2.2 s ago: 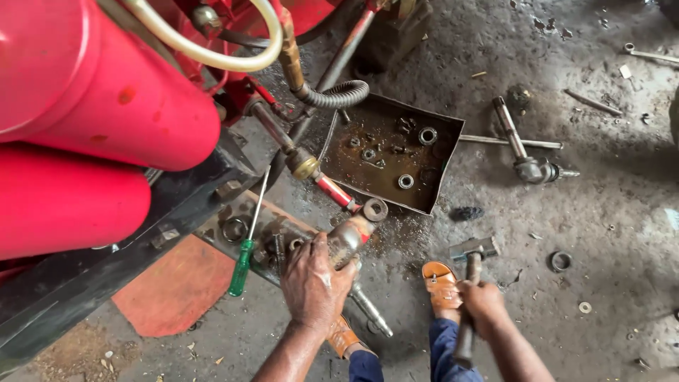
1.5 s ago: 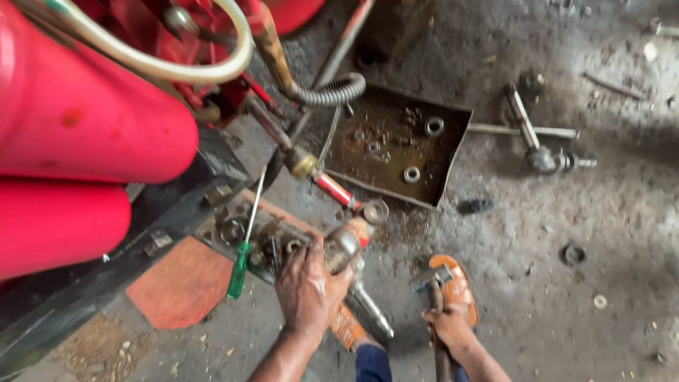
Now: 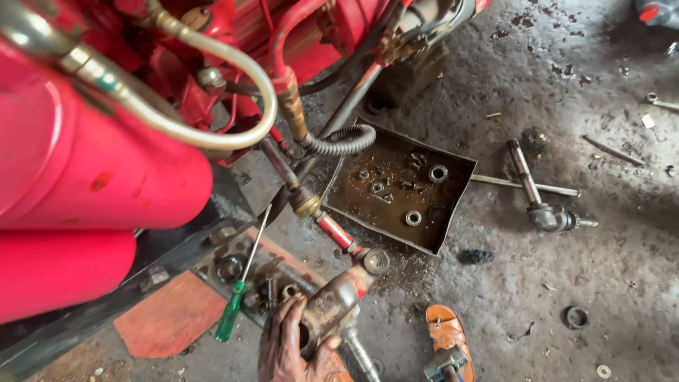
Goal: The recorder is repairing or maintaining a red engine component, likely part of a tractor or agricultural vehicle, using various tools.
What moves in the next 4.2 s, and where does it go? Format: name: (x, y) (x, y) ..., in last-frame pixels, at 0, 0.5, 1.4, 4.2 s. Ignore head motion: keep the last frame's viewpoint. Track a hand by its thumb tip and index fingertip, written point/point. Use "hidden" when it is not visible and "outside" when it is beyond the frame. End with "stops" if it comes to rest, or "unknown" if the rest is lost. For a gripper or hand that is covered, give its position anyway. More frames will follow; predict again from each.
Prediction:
steel-headed hammer: (454, 375) (452, 378) (403, 342) (472, 356)
left hand: (337, 342)/(298, 297) outside/(243, 373) outside/(362, 377) (362, 363)/(347, 335)

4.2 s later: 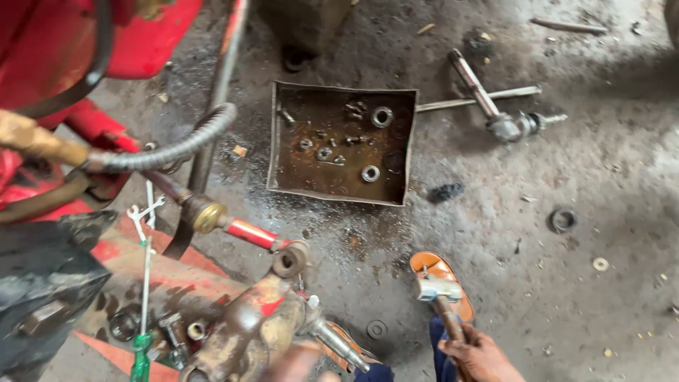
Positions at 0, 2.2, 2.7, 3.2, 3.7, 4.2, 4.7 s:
steel-headed hammer: (447, 312) hidden hidden (356, 306) (343, 310) (338, 308) (333, 306)
left hand: outside/(289, 358) (282, 325)/(244, 294) (281, 325)/(242, 290) (273, 328)/(236, 291) (273, 326)/(236, 291) (269, 321)/(232, 288) (266, 324)/(229, 287)

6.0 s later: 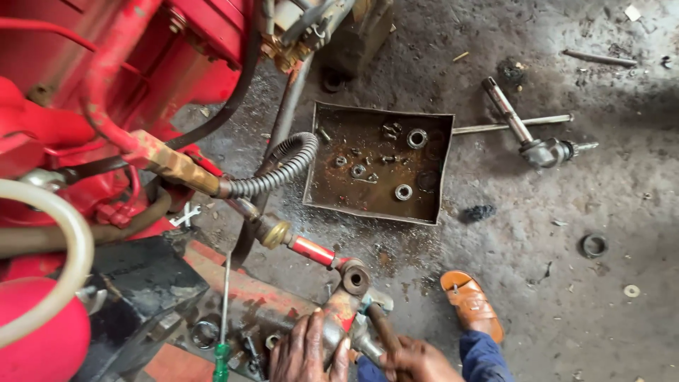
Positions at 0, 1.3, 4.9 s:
steel-headed hammer: (384, 327) (464, 321) hidden
left hand: (345, 341)/(316, 309) (334, 344)/(305, 316) (366, 331)/(326, 306)
right hand: (389, 357)/(378, 342) (463, 352)/(462, 347) unknown

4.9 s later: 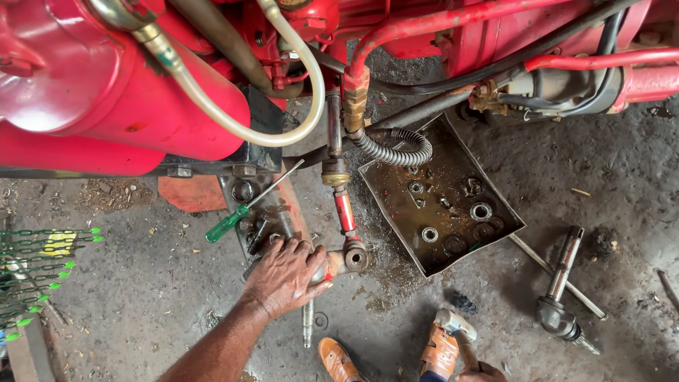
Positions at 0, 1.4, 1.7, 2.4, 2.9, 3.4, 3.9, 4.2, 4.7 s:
steel-headed hammer: hidden hidden hidden hidden (439, 351) (388, 345) (400, 344) (345, 340) hidden
left hand: (328, 287)/(320, 249) (325, 285)/(317, 246) (326, 286)/(317, 248) (325, 281)/(317, 245) (328, 282)/(321, 243) (351, 289)/(340, 253) stops

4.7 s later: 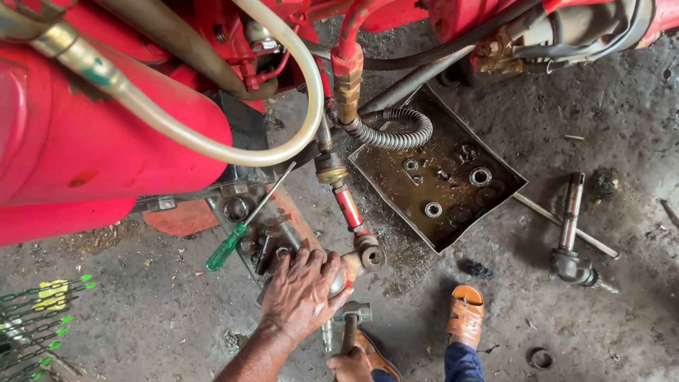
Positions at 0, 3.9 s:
left hand: (347, 289)/(330, 253) (339, 275)/(322, 242)

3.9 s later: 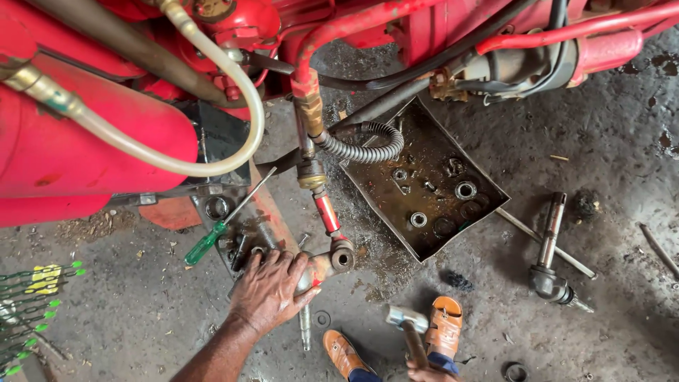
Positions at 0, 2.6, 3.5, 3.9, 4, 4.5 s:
steel-headed hammer: (413, 337) (455, 323) (415, 281) (376, 257) stops
left hand: (317, 291)/(303, 257) (320, 301)/(304, 263) (328, 291)/(317, 259) (326, 286)/(317, 249) stops
right hand: (414, 372)/(413, 361) (465, 355)/(468, 336) (411, 295)/(419, 292) (373, 267)/(374, 257) (375, 265)/(377, 256) (379, 268)/(383, 261)

